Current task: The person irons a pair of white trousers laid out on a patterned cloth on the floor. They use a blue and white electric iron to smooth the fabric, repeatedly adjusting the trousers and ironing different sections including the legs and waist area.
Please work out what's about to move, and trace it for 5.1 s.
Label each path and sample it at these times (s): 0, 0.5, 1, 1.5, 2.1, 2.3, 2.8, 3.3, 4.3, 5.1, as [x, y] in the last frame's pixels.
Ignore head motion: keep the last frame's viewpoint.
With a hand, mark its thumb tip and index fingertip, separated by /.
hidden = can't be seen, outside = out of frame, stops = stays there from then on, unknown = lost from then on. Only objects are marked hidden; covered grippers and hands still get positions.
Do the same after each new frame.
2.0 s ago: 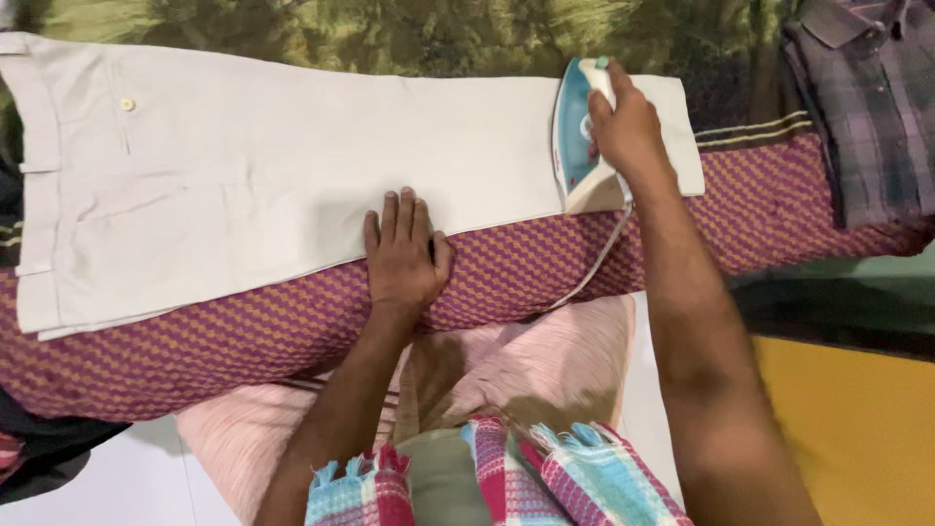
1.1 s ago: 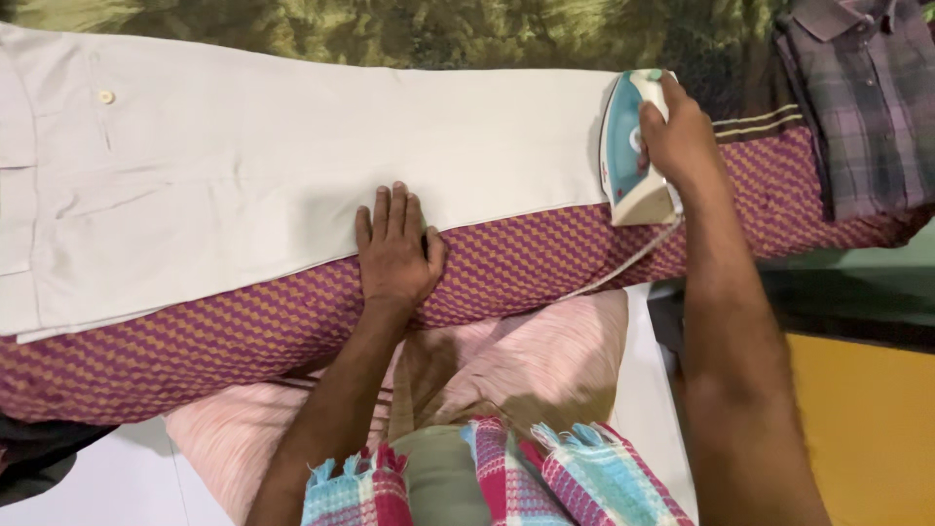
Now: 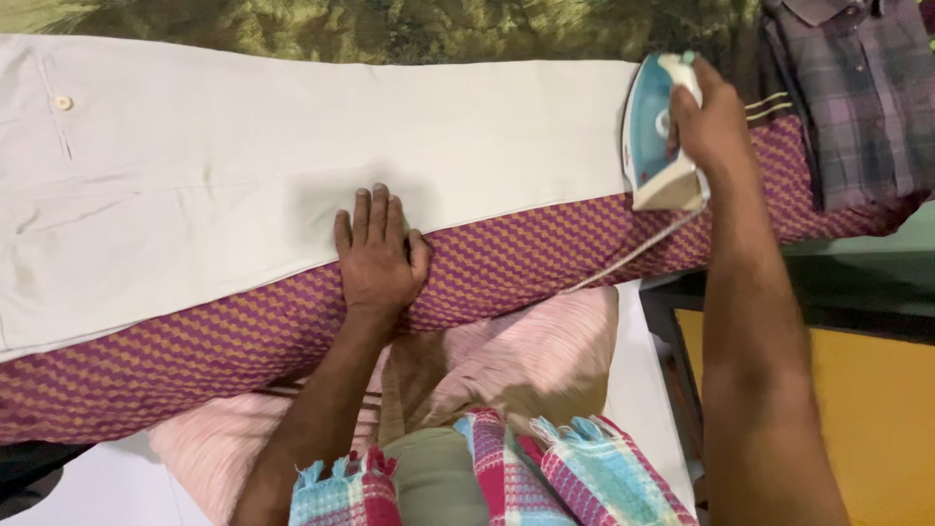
blue and white electric iron: [663, 131] [686, 171] [566, 208] [575, 203] [700, 192] [638, 170] [593, 106] [701, 128] [751, 165] [790, 198]
left hand: [412, 233]/[390, 198] [408, 232]/[383, 197] [409, 231]/[387, 195] [408, 232]/[386, 194] [412, 234]/[387, 192] [411, 235]/[388, 193] [410, 234]/[388, 193] [411, 233]/[389, 191] [415, 239]/[393, 197] [64, 330]/[56, 331]
right hand: [675, 80]/[695, 47] [708, 130]/[715, 102] [559, 166]/[580, 120] [546, 151]/[567, 108] [691, 138]/[722, 101] [613, 129]/[638, 81] [564, 50]/[576, 29] [700, 74]/[713, 56] [786, 119]/[857, 76] [599, 194]/[606, 166]

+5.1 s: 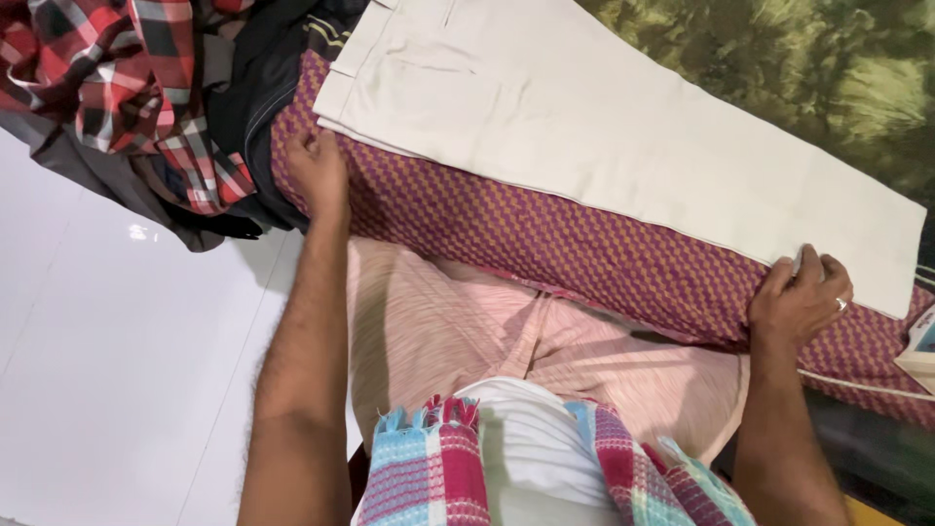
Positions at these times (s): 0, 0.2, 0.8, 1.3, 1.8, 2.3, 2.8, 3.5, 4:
white trousers: [584, 117] [584, 117] [546, 124] [612, 127] [621, 131] [574, 104] [589, 158] [622, 131] [600, 137]
left hand: [325, 131]/[314, 130] [318, 113]/[324, 130] [243, 176]/[235, 171] [329, 135]/[341, 112] [323, 115]/[337, 101] outside outside outside outside
right hand: [787, 274]/[806, 255] [779, 269]/[797, 257] [827, 269]/[827, 244] [872, 336]/[882, 302] [737, 295]/[772, 260] [741, 242]/[732, 222] outside [865, 140]/[876, 137] [859, 175]/[882, 164]

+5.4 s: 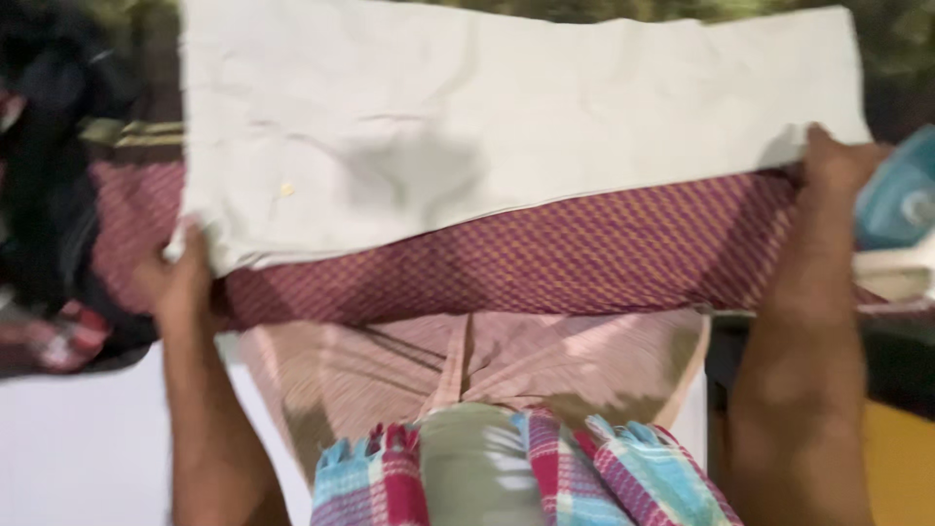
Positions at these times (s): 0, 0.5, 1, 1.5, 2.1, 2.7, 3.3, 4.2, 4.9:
white trousers: [475, 120] [481, 129] [465, 135] [498, 142] [490, 141] [474, 156] [402, 133] [434, 132] [422, 140]
left hand: [195, 224]/[181, 237] [210, 211]/[201, 212] [345, 229]/[344, 225] [451, 243]/[460, 228] [457, 239]/[454, 232] [417, 229]/[421, 227] [264, 165]/[248, 154] [295, 137]/[285, 108] [278, 131]/[263, 132]
right hand: [800, 146]/[857, 140] [812, 169]/[900, 174] [805, 196]/[861, 206] [810, 191]/[870, 203] [839, 185]/[856, 190] [767, 77]/[768, 84] [409, 164]/[415, 137] [344, 165]/[340, 127] [451, 197]/[453, 174]

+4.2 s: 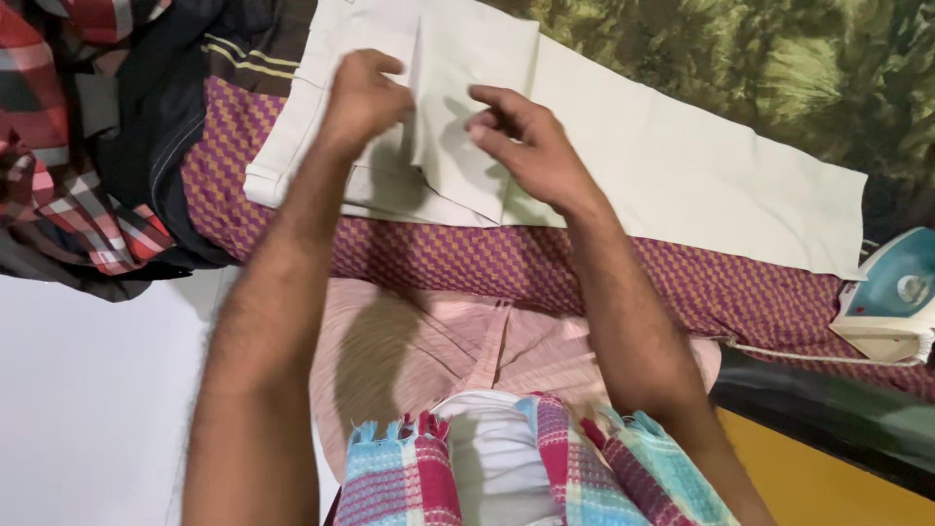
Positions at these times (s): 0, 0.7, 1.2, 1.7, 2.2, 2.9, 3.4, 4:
blue and white electric iron: [897, 295] [897, 295] [897, 295] [897, 295] [894, 278] [619, 157] [520, 144] [514, 204]
white trousers: [541, 124] [511, 129] [516, 135] [520, 132] [518, 134] [505, 128] [474, 129] [489, 124]
left hand: [405, 96]/[396, 65] [375, 85]/[355, 82] [490, 218]/[455, 198] [428, 152]/[425, 143] [402, 111]/[401, 109] [396, 120]/[390, 119] stops
right hand: [479, 137]/[476, 99] [533, 189]/[535, 168] [715, 201]/[745, 171] [877, 300]/[911, 284] [876, 293]/[911, 277] [629, 150]/[651, 97] [527, 123]/[552, 75] [534, 206]/[530, 152]

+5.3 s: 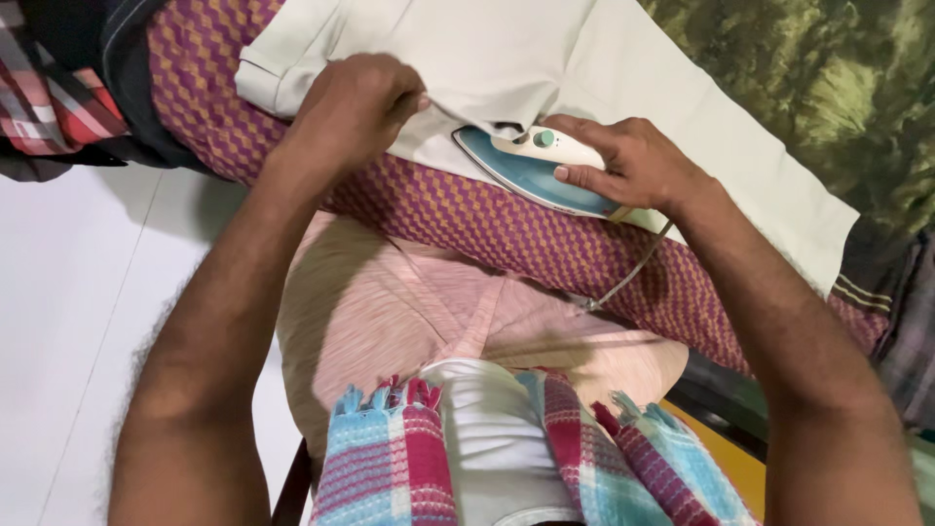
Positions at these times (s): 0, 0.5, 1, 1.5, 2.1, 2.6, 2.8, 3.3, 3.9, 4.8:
blue and white electric iron: [541, 168] [519, 163] [501, 162] [489, 157] [458, 154] [428, 153] [416, 151] [398, 148] [548, 176] [458, 166]
white trousers: [555, 88] [568, 90] [579, 89] [573, 86] [571, 81] [574, 84] [571, 84] [561, 87] [552, 87] [553, 86]
left hand: [423, 100]/[414, 99] [413, 118]/[408, 94] [315, 104]/[279, 84] [273, 79]/[264, 80] [275, 78]/[267, 84] [277, 76]/[273, 82] [274, 77]/[269, 81] [261, 70]/[259, 73] [248, 63]/[249, 68] [299, 119]/[293, 106]
right hand: [560, 176]/[546, 120] [533, 175]/[547, 140] [516, 173]/[535, 147] [506, 167]/[528, 143] [472, 158]/[499, 131] [442, 159]/[466, 128] [431, 156]/[457, 124] [400, 150]/[417, 109] [558, 179]/[570, 142] [473, 175]/[493, 141]

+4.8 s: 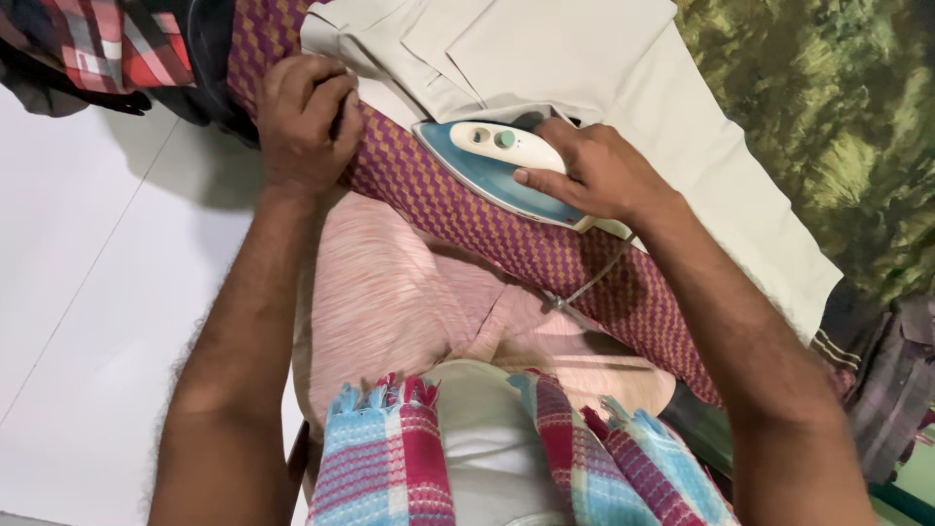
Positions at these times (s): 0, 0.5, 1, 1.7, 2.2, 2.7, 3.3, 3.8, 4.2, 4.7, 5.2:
blue and white electric iron: [500, 165] [442, 141] [505, 168] [622, 206] [531, 180] [442, 148] [578, 206] [631, 237] [614, 198] [625, 123] [601, 193]
white trousers: [606, 102] [614, 110] [616, 105] [607, 105] [604, 110] [613, 112] [610, 103] [630, 100] stops
left hand: [351, 95]/[350, 81] [305, 102]/[312, 54] [321, 93]/[341, 65] [322, 89]/[343, 60] [321, 88]/[338, 68] [327, 92]/[340, 68] [317, 91]/[336, 64] [448, 86]/[467, 76] [556, 125]/[562, 82] stops
right hand: [518, 177]/[538, 147] [454, 143]/[476, 109] [510, 169]/[531, 137] [634, 212]/[641, 179] [548, 191]/[560, 163] [451, 156]/[477, 121] [584, 201]/[601, 178] [641, 238]/[651, 223] [623, 188]/[643, 152] [654, 92]/[683, 66] [617, 172]/[650, 142]

